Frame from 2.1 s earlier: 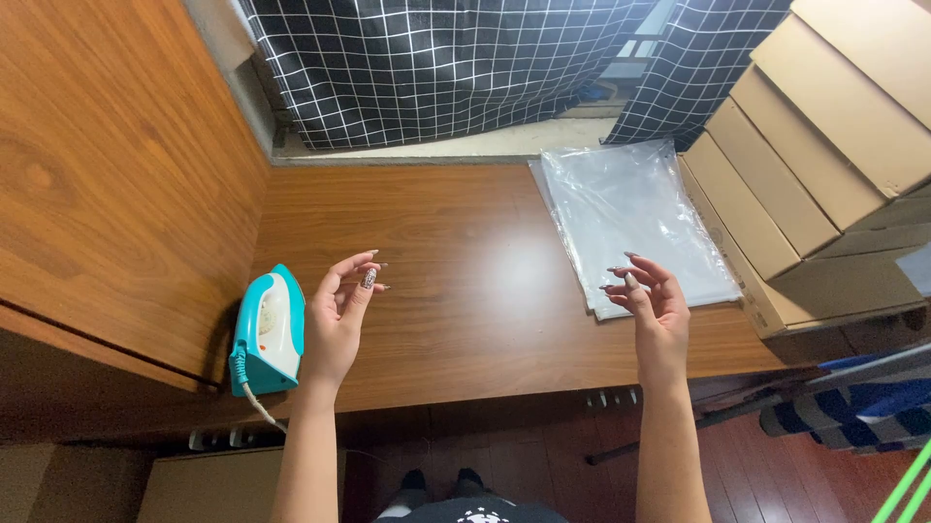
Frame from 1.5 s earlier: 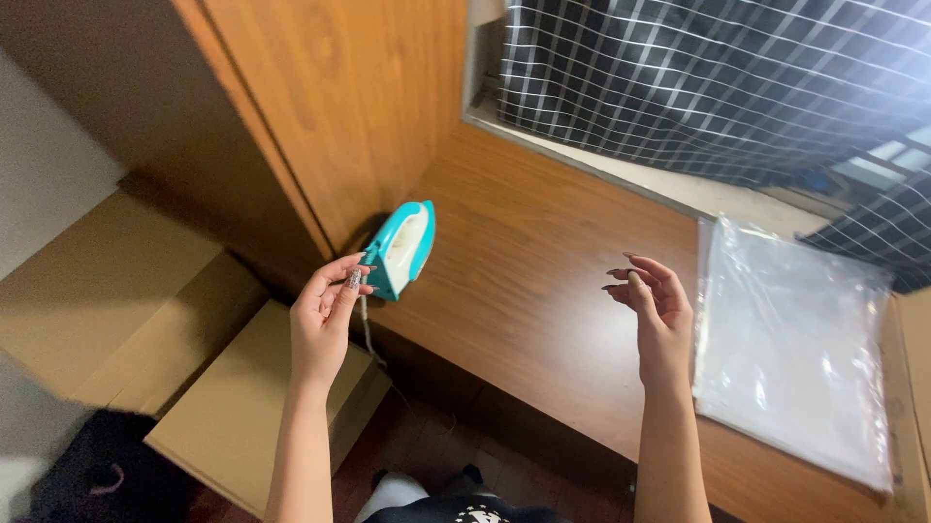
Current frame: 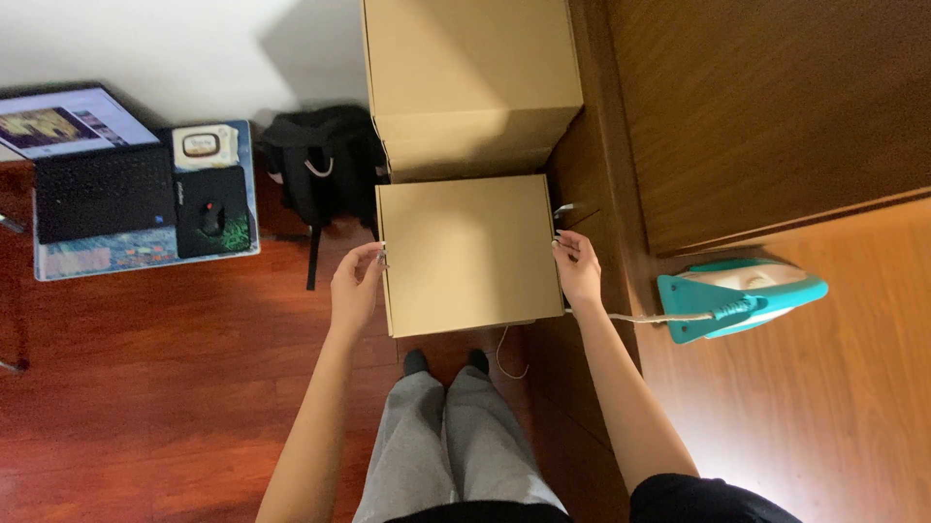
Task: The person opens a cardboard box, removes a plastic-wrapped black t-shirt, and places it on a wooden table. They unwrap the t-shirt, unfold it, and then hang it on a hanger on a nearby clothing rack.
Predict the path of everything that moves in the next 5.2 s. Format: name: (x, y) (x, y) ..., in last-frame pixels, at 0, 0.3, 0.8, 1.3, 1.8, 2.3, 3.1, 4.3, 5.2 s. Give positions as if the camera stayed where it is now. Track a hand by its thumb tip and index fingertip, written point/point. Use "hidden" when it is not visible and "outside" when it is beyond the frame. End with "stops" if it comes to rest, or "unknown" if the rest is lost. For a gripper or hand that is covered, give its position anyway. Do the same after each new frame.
brown cardboard mailer box: (468, 254) (468, 252) (466, 250) (467, 257) (461, 287) (431, 248) (468, 227) outside outside
left hand: (384, 261)/(383, 246) (396, 267)/(381, 258) (405, 257)/(388, 253) (395, 270)/(383, 264) (360, 309)/(353, 296) (240, 310)/(237, 270) (175, 258)/(186, 194) outside/(930, 488) (875, 437)/(848, 408)
right hand: (555, 244)/(563, 235) (545, 269)/(566, 258) (537, 246)/(552, 249) (531, 249)/(550, 250) (538, 281)/(561, 274) (586, 279)/(605, 243) (736, 327)/(782, 250) outside outside

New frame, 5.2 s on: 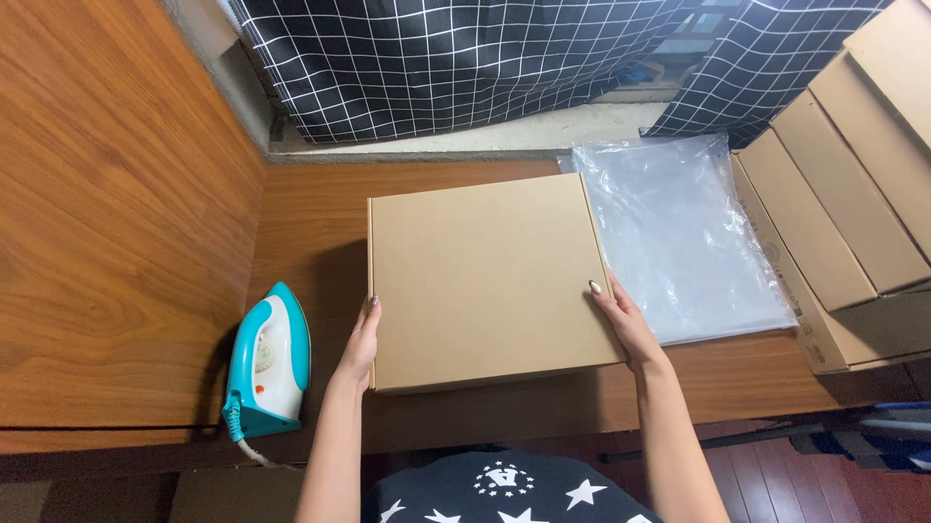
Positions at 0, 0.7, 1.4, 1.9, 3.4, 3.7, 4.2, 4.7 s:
brown cardboard mailer box: (489, 282) (478, 261) (479, 261) (481, 276) (473, 197) (469, 185) (471, 193) (471, 193)
left hand: (375, 302)/(371, 293) (382, 263)/(372, 264) (385, 314)/(382, 326) (383, 353)/(384, 370) (384, 117)/(328, 55) (383, 126)/(347, 67) (383, 194)/(351, 156) (377, 266)/(367, 258)
right hand: (590, 285)/(600, 263) (568, 265)/(574, 253) (586, 300)/(587, 306) (587, 338)/(588, 351) (629, 104)/(645, 55) (585, 108)/(607, 62) (574, 172)/(582, 148) (532, 255)/(563, 254)

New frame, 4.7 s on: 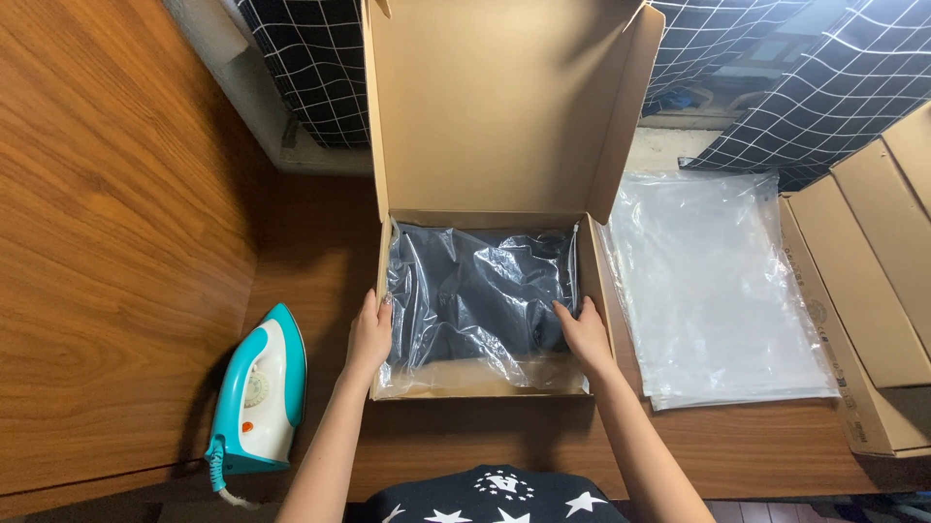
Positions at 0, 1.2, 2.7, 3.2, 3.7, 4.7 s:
plastic-wrapped black t-shirt: (482, 302) (491, 308) (765, 360) (700, 348) (687, 340) (687, 340)
left hand: (385, 301)/(375, 289) (432, 283)/(403, 277) (760, 259)/(744, 244) (720, 265)/(700, 252) (728, 244)/(718, 220) (448, 148)/(435, 128)
right hand: (553, 302)/(586, 300) (530, 303)/(554, 306) (872, 427)/(874, 426) (775, 398)/(773, 406) (792, 416)/(835, 446) (731, 192)/(755, 179)

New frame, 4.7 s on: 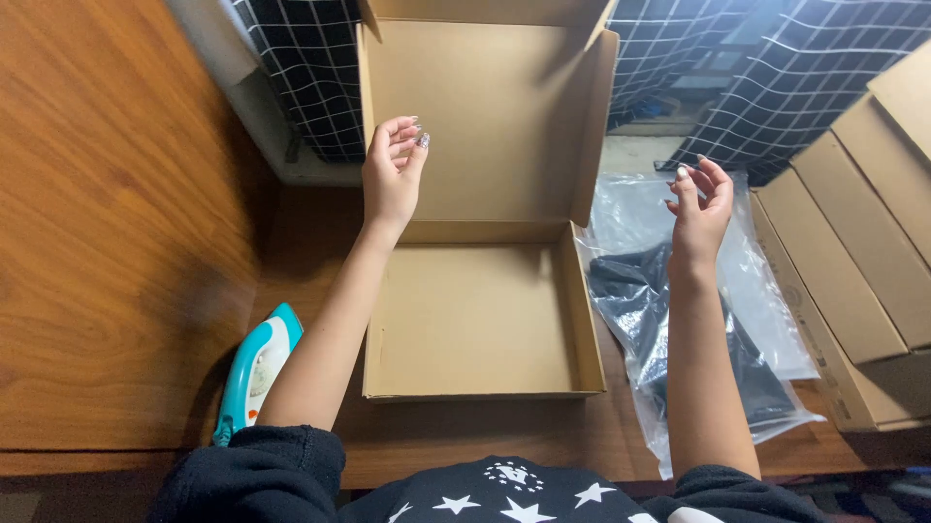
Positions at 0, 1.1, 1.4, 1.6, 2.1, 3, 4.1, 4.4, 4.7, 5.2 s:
brown cardboard mailer box: (480, 247) (481, 231) (481, 224) (475, 222) (475, 235) (478, 315) (480, 319) (487, 292) (500, 258) (502, 254)
left hand: (423, 138)/(411, 121) (379, 56)/(341, 60) (404, 42)/(378, 46) (374, 47)/(367, 41) (377, 89)/(354, 59) (408, 361)/(358, 270) (364, 442)/(376, 381) (355, 367)/(347, 317) (335, 261)/(337, 252) (341, 213)/(342, 252)
right hand: (681, 170)/(702, 159) (611, 49)/(632, 46) (583, 26)/(589, 31) (579, 32)/(578, 27) (617, 75)/(622, 58) (598, 318)/(625, 271) (600, 421)/(590, 380) (627, 360)/(624, 321) (680, 249)/(653, 241) (689, 201)/(674, 242)

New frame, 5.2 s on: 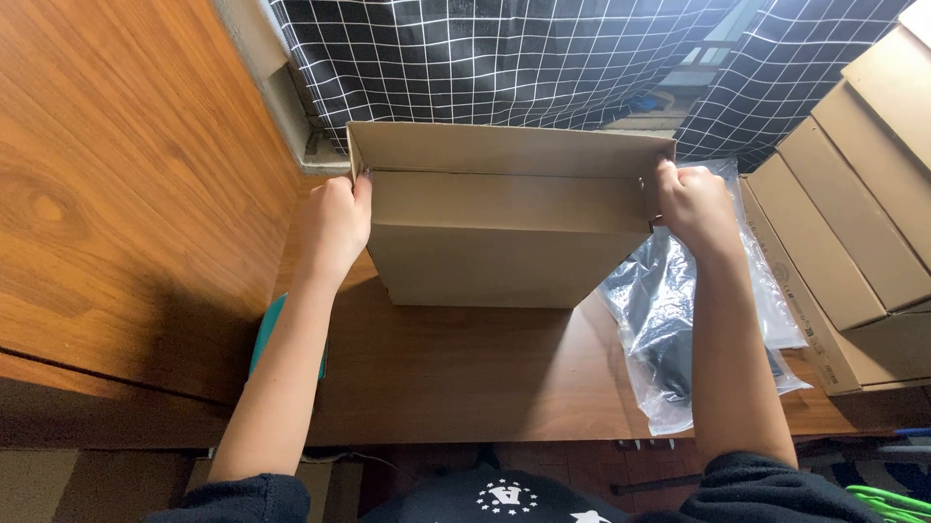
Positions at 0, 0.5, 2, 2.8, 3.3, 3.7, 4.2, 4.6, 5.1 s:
brown cardboard mailer box: (502, 225) (499, 218) (490, 222) (477, 283) (474, 266) (497, 216) (492, 217) (475, 221) (429, 277)
left hand: (361, 176)/(361, 213) (367, 173)/(346, 113) (361, 234)/(345, 215) (385, 330)/(375, 336) (384, 313)/(370, 318) (381, 289)/(363, 273) (370, 305)/(350, 281) (359, 330)/(334, 309) (318, 443)/(285, 408)
right hand: (663, 165)/(652, 204) (650, 168)/(649, 157) (624, 230)/(630, 207) (576, 330)/(574, 320) (570, 315)/(581, 298) (613, 290)/(627, 262) (621, 295)/(631, 264) (608, 290)/(616, 254) (588, 324)/(586, 284)

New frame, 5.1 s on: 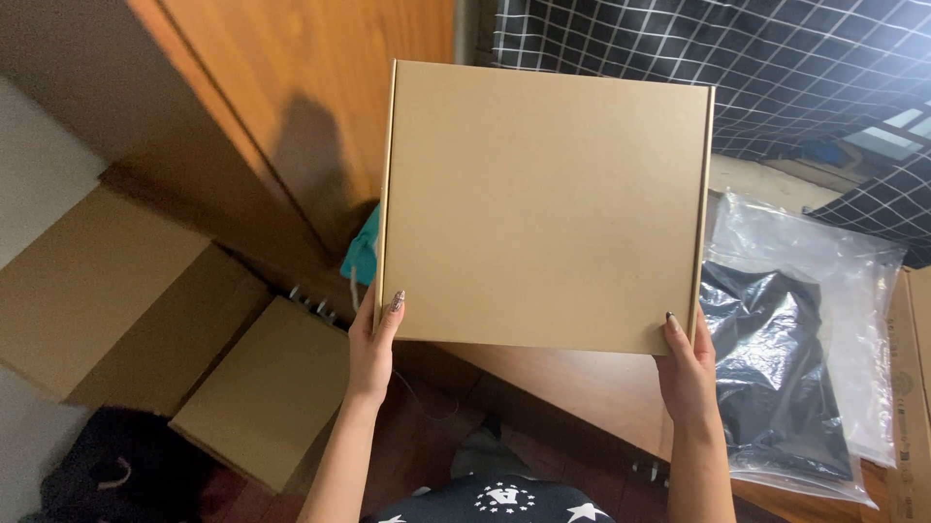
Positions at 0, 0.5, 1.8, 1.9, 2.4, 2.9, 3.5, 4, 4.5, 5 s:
brown cardboard mailer box: (545, 209) (388, 323) (76, 316) (80, 314) (81, 293) (73, 289) (35, 266) stops
left hand: (405, 295)/(386, 262) (233, 514)/(211, 463) outside outside (20, 406)/(16, 416) (13, 401)/(30, 421) outside outside outside outside
right hand: (672, 321)/(687, 285) (561, 400)/(566, 353) (196, 261)/(213, 242) (192, 261)/(205, 240) (179, 244)/(197, 228) (188, 265)/(222, 268) (155, 249)/(175, 252) (132, 238)/(159, 221) (91, 233)/(75, 206) (33, 291)/(13, 260)

